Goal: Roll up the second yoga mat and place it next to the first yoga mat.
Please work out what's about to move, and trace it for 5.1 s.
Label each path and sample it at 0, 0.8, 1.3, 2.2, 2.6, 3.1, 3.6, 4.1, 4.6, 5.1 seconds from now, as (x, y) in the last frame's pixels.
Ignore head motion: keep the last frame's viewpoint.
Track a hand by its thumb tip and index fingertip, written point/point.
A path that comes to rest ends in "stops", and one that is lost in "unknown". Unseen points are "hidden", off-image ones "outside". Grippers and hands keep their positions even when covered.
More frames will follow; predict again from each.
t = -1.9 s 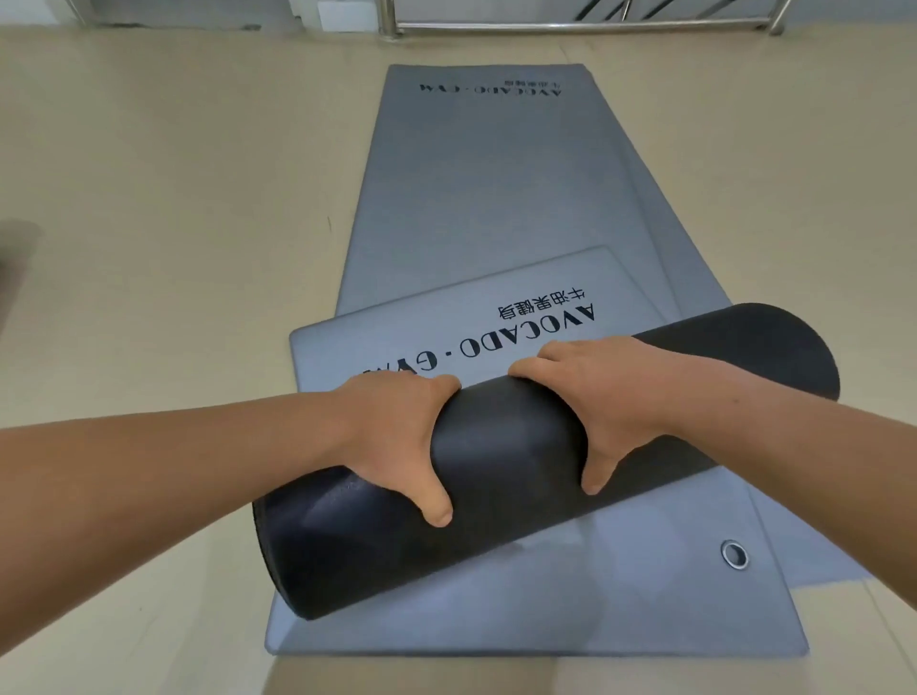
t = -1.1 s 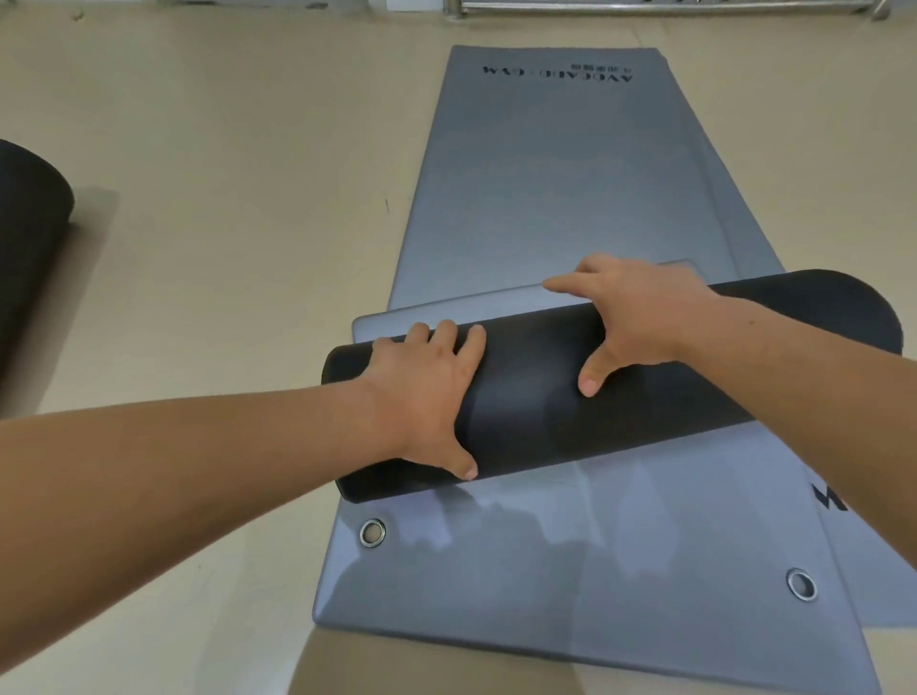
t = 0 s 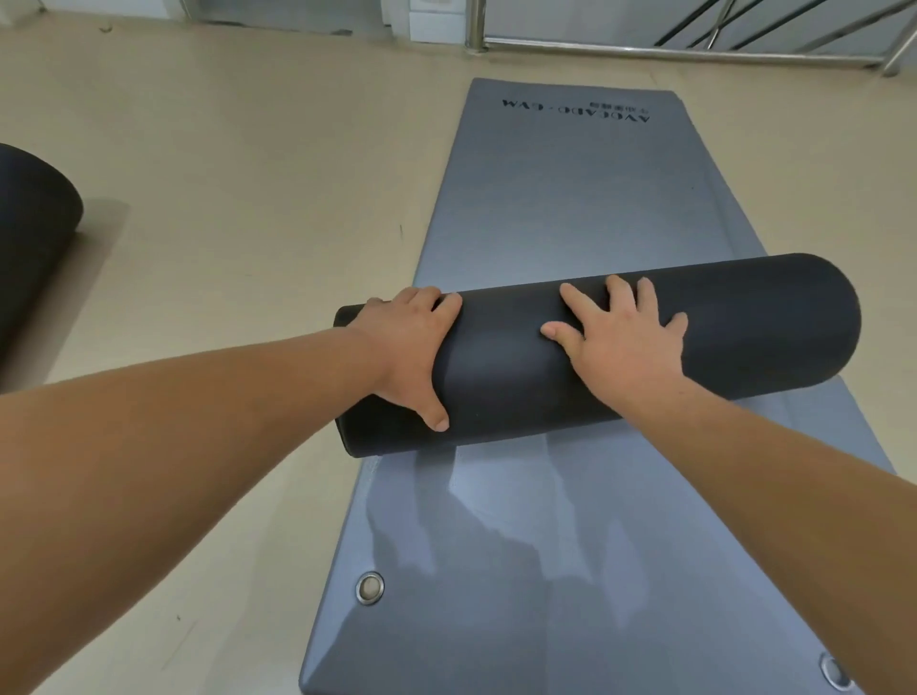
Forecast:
grey yoga mat with black underside: (595, 353) (555, 332) (499, 333) (402, 333) (380, 310) (331, 302) (334, 293) (298, 307) (259, 312) (220, 315)
left hand: (450, 431)/(460, 301) (503, 427)/(455, 338) (483, 414)/(411, 359) (302, 466)/(264, 374) (241, 487)/(237, 421) (82, 516)/(80, 447) (55, 509)/(40, 444) outside outside outside
right hand: (551, 319)/(570, 285) (566, 343)/(600, 293) (482, 379)/(516, 305) (375, 403)/(387, 349) (268, 389)/(288, 329) (70, 390)/(90, 334) (89, 565)/(39, 407) outside outside outside

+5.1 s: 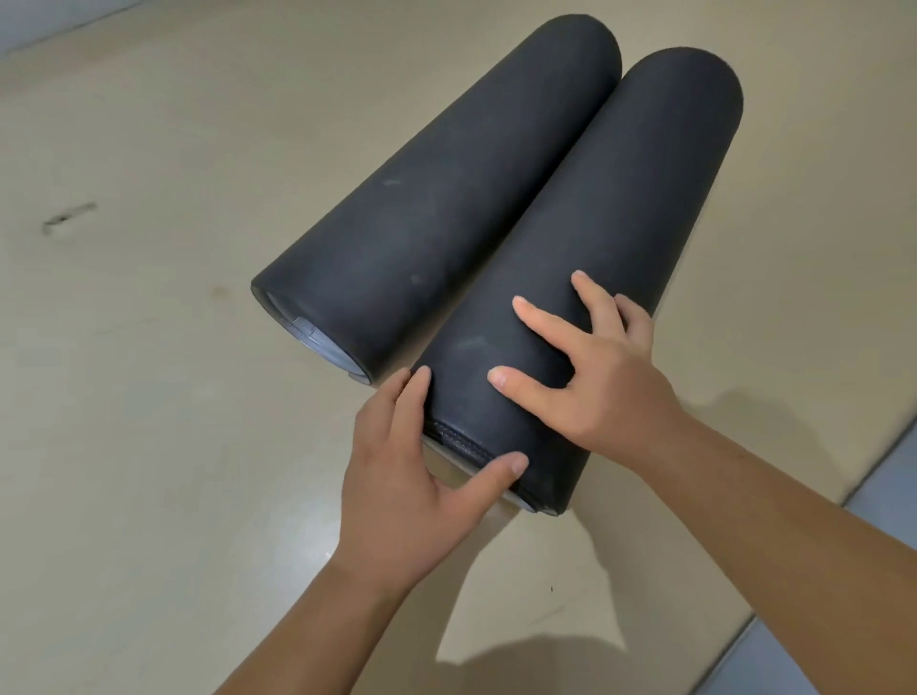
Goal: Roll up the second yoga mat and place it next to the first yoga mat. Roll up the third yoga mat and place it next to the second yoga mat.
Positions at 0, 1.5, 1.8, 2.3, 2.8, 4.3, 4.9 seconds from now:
grey yoga mat with black underside: (595, 265) (579, 219) (599, 220) outside stops
grey yoga mat with black underside: (881, 502) (881, 502) (881, 502) (881, 502) (881, 502) outside outside
left hand: (514, 458)/(430, 373) (478, 371)/(453, 331) (500, 374)/(479, 341) (798, 608)/(791, 546) outside outside outside
right hand: (496, 377)/(517, 298) (500, 315)/(505, 274) (588, 343)/(588, 303) (846, 602)/(829, 564) outside outside outside

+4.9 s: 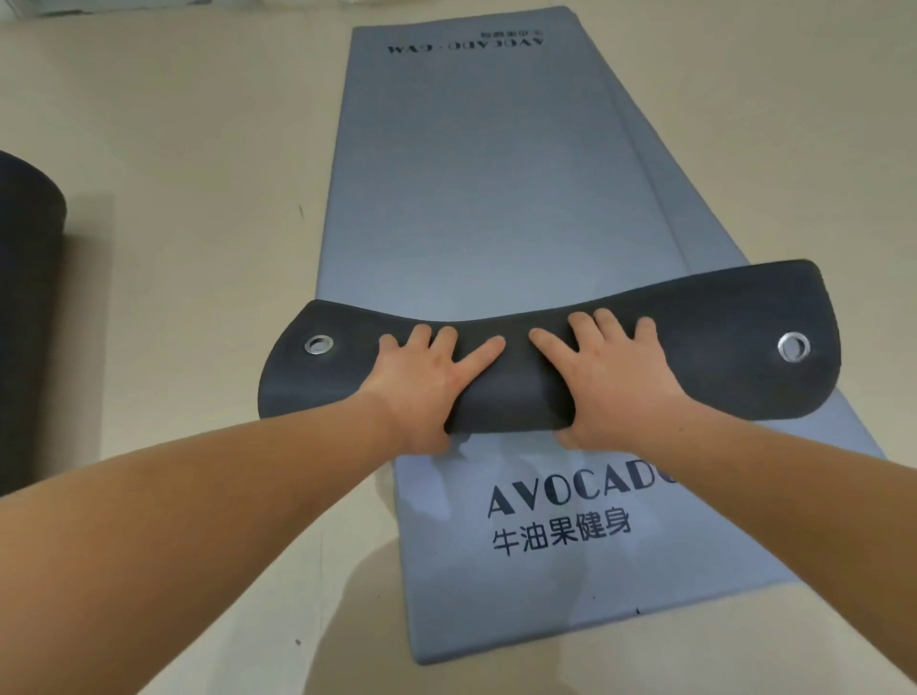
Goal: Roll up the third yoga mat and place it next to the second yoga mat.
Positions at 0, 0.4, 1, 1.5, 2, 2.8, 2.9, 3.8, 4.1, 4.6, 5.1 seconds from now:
grey yoga mat with black underside: (494, 251) (499, 277) (499, 330) (497, 344) (503, 345) (500, 323) (503, 321) (522, 377) (514, 366) (519, 357) (533, 419)
left hand: (463, 429)/(496, 328) (467, 464)/(517, 382) (456, 481)/(469, 391) (437, 557)/(460, 447) (431, 507)/(458, 446) (435, 496)/(444, 349) (438, 479)/(446, 336) (453, 461)/(465, 360) (449, 492)/(448, 369) (411, 461)/(447, 340) (415, 515)/(471, 413)
right hand: (551, 430)/(537, 325) (603, 478)/(567, 382) (580, 482)/(541, 401) (579, 539)/(543, 444) (555, 500)/(528, 420) (548, 438)/(503, 305) (549, 448)/(512, 311) (586, 538)/(531, 358) (584, 465)/(524, 335) (563, 479)/(521, 320) (631, 514)/(546, 395)

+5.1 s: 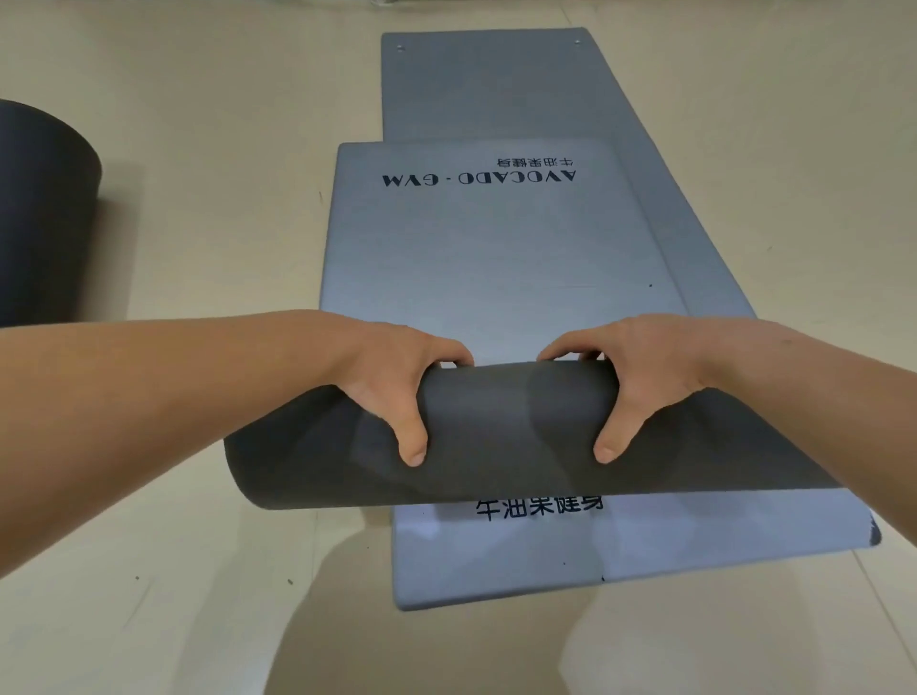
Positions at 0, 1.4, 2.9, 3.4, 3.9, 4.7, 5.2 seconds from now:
grey yoga mat with black underside: (523, 394) (521, 329) (508, 305) (515, 311) (536, 388) (524, 338) (504, 307)
left hand: (413, 458)/(468, 380) (407, 401)/(433, 311) (412, 402)/(426, 263) (419, 384)/(425, 292) (428, 413)/(446, 359) (397, 419)/(396, 319) (382, 355)/(365, 293)
right hand: (600, 466)/(535, 367) (533, 412)/(502, 291) (495, 393)/(484, 249) (524, 383)/(495, 265) (552, 466)/(478, 315) (485, 327)/(434, 243) (460, 384)/(421, 254)

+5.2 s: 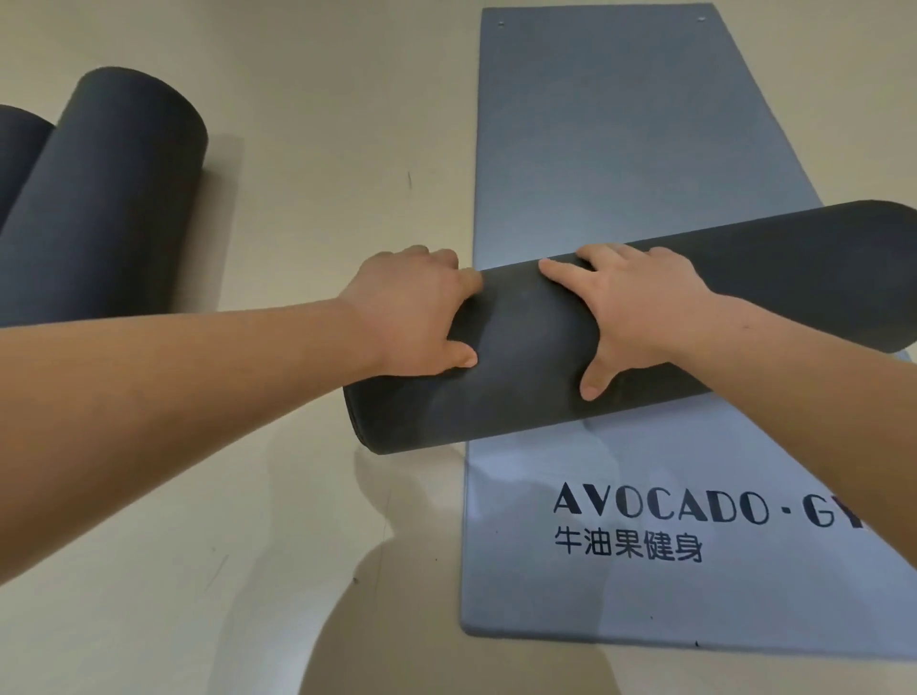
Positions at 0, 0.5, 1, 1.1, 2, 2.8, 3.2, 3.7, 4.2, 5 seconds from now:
grey yoga mat with black underside: (630, 327) (616, 304) (623, 309) (629, 330) (592, 320) (534, 266) (448, 244) (411, 244) (399, 259) (289, 226)
left hand: (484, 364)/(468, 293) (469, 414)/(459, 286) (491, 403)/(464, 323) (522, 425)/(485, 348) (521, 442)/(480, 323) (461, 403)/(481, 338) (415, 389)/(358, 328) (363, 364)/(344, 339) (392, 469)/(339, 366) (283, 380)/(224, 313)
right hand: (568, 408)/(535, 255) (560, 415)/(536, 250) (584, 401)/(554, 255) (616, 412)/(568, 264) (538, 316)/(544, 263) (493, 298)/(499, 243) (441, 311)/(435, 272) (371, 315)/(386, 255) (383, 346)/(378, 290) (225, 295)/(240, 248)

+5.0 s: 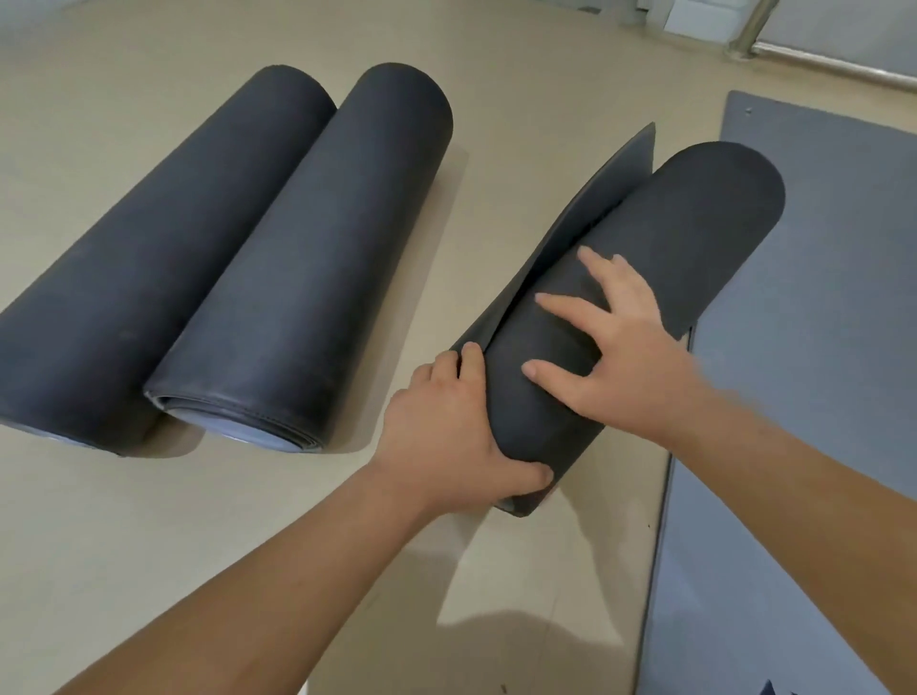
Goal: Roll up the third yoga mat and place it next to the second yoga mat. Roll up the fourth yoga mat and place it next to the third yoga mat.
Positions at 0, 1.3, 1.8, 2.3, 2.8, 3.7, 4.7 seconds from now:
grey yoga mat with black underside: (616, 308) (538, 317) (490, 303) (477, 299) (474, 294) (399, 282) (399, 282)
left hand: (550, 467)/(485, 358) (468, 497)/(420, 421) (359, 464)/(347, 472) (351, 473)/(335, 463) (360, 488)/(331, 473) outside/(719, 646) outside
right hand: (528, 359)/(534, 303) (523, 437)/(579, 345) (422, 410)/(483, 314) (432, 450)/(453, 340) (438, 463)/(480, 357) outside outside

